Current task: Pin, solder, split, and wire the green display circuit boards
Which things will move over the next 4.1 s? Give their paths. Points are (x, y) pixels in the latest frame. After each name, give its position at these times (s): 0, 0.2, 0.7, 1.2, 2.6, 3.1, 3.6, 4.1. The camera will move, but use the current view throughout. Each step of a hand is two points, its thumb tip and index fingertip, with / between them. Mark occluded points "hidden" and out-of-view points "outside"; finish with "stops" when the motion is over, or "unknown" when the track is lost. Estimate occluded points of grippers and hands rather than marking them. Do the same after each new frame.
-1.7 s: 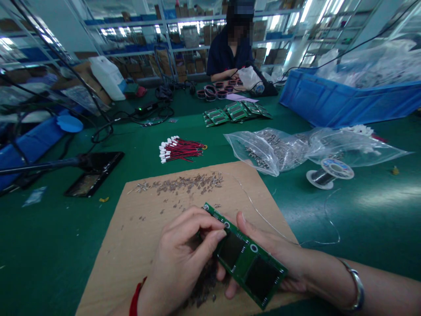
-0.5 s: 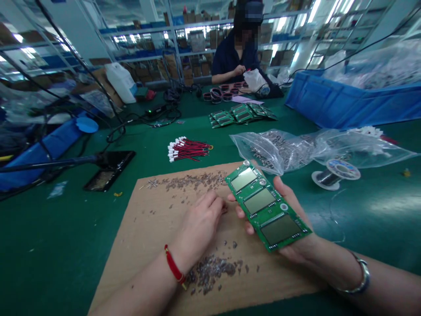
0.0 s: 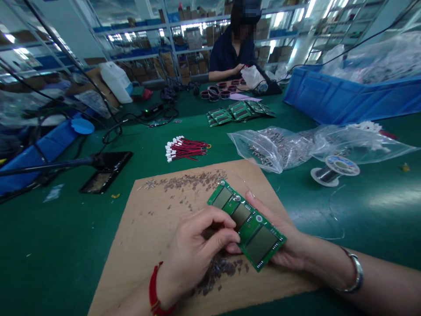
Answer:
green three-display circuit board panel: (245, 221) (243, 225) (242, 228) (244, 230) (244, 231) (243, 234) (212, 240) (190, 242)
small metal contact spring: (237, 198) (234, 202) (231, 207) (232, 207) (228, 209) (228, 212) hidden hidden
small metal contact spring: (237, 231) (241, 231) (248, 233) (252, 232) (252, 237) (252, 239) hidden hidden
left hand: (233, 228)/(233, 230) (235, 232)/(242, 227) (242, 233)/(250, 234) (244, 234)/(253, 235) (247, 238)/(249, 245) (242, 241)/(238, 247) (144, 219)/(140, 219) (195, 272)/(198, 273)
right hand: (242, 193)/(218, 213) (239, 195)/(217, 219) (236, 199)/(220, 225) (239, 202)/(220, 211) (239, 209)/(219, 200) (238, 213)/(214, 210) (212, 252)/(189, 215) (186, 237)/(181, 208)

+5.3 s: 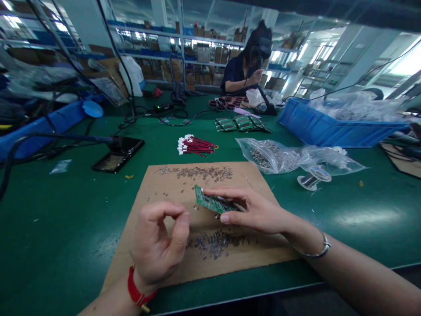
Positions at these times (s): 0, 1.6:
green three-display circuit board panel: (218, 203) (229, 207)
right hand: (222, 220)/(205, 193) (248, 196)/(247, 198)

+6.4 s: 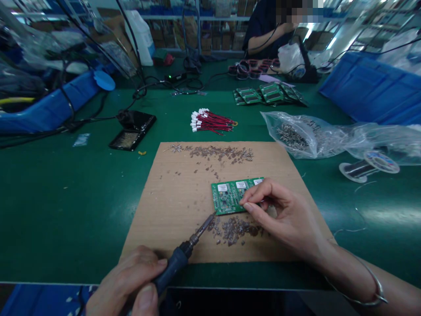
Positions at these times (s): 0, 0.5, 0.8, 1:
blue-handled soldering iron: hidden (172, 266) (156, 252) (143, 239)
strand of solder wire: (289, 239) (290, 239) (293, 240) (308, 236)
right hand: (246, 204)/(251, 208) (247, 203)/(253, 207) (248, 203)/(254, 207) (260, 196)/(267, 201)

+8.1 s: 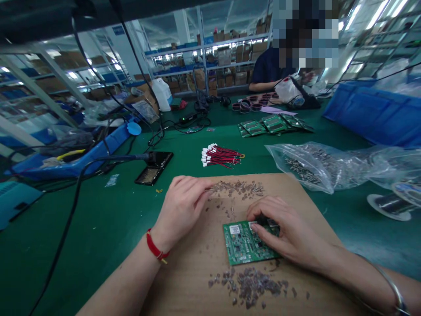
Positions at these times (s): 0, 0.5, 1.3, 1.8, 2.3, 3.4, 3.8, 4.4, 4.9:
green three-display circuit board panel: (252, 241) (254, 245) (263, 238) (263, 241) (260, 250) (255, 238) (258, 235) (263, 230) (264, 230)
small metal contact spring: hidden hidden (265, 220) (264, 223) (258, 234) (259, 222) (262, 216) (266, 211) (266, 211)
small metal contact spring: hidden hidden (282, 254) (280, 256) (272, 270) (277, 255) (278, 250) (280, 243) (280, 242)
left hand: (210, 193)/(216, 188) (228, 213)/(232, 214) (226, 206)/(231, 204) (229, 210)/(234, 211) (230, 213)/(234, 212) (233, 161)/(230, 159) (211, 199)/(212, 199) (216, 202)/(209, 211) (217, 201)/(213, 207)
right hand: (255, 228)/(250, 224) (261, 274)/(237, 226) (271, 219)/(239, 212) (269, 227)/(240, 212) (265, 247)/(237, 212) (270, 227)/(240, 209) (268, 220)/(244, 213) (269, 209)/(243, 213) (269, 207)/(242, 212)

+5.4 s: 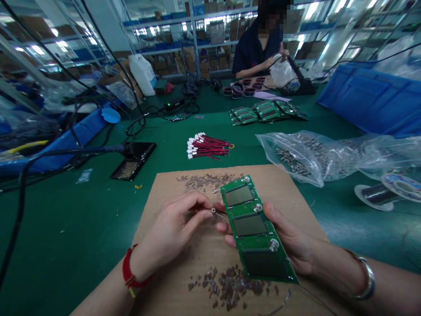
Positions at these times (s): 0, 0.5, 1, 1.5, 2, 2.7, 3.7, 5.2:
green three-display circuit board panel: (255, 228) (251, 226) (250, 224) (249, 223) (249, 221) (249, 222) (248, 228) (244, 227)
small metal contact spring: (274, 246) (269, 244) (268, 242) (267, 240) (266, 239) (266, 240) (267, 248) (263, 246)
small metal pin component: (214, 212) (215, 212) (216, 209) (217, 207) (217, 208) (217, 209) (221, 215) (225, 215)
left hand: (210, 210)/(212, 211) (213, 215)/(213, 216) (213, 214)/(217, 215) (218, 212)/(217, 213) (217, 211)/(219, 216) (212, 213)/(220, 219) (218, 213)/(221, 228) (218, 221)/(229, 216)
right hand: (262, 203)/(223, 210) (260, 205)/(226, 212) (258, 205)/(226, 206) (258, 204)/(225, 207) (258, 202)/(228, 205) (257, 204)/(228, 207) (259, 210)/(226, 214) (254, 209)/(226, 213)

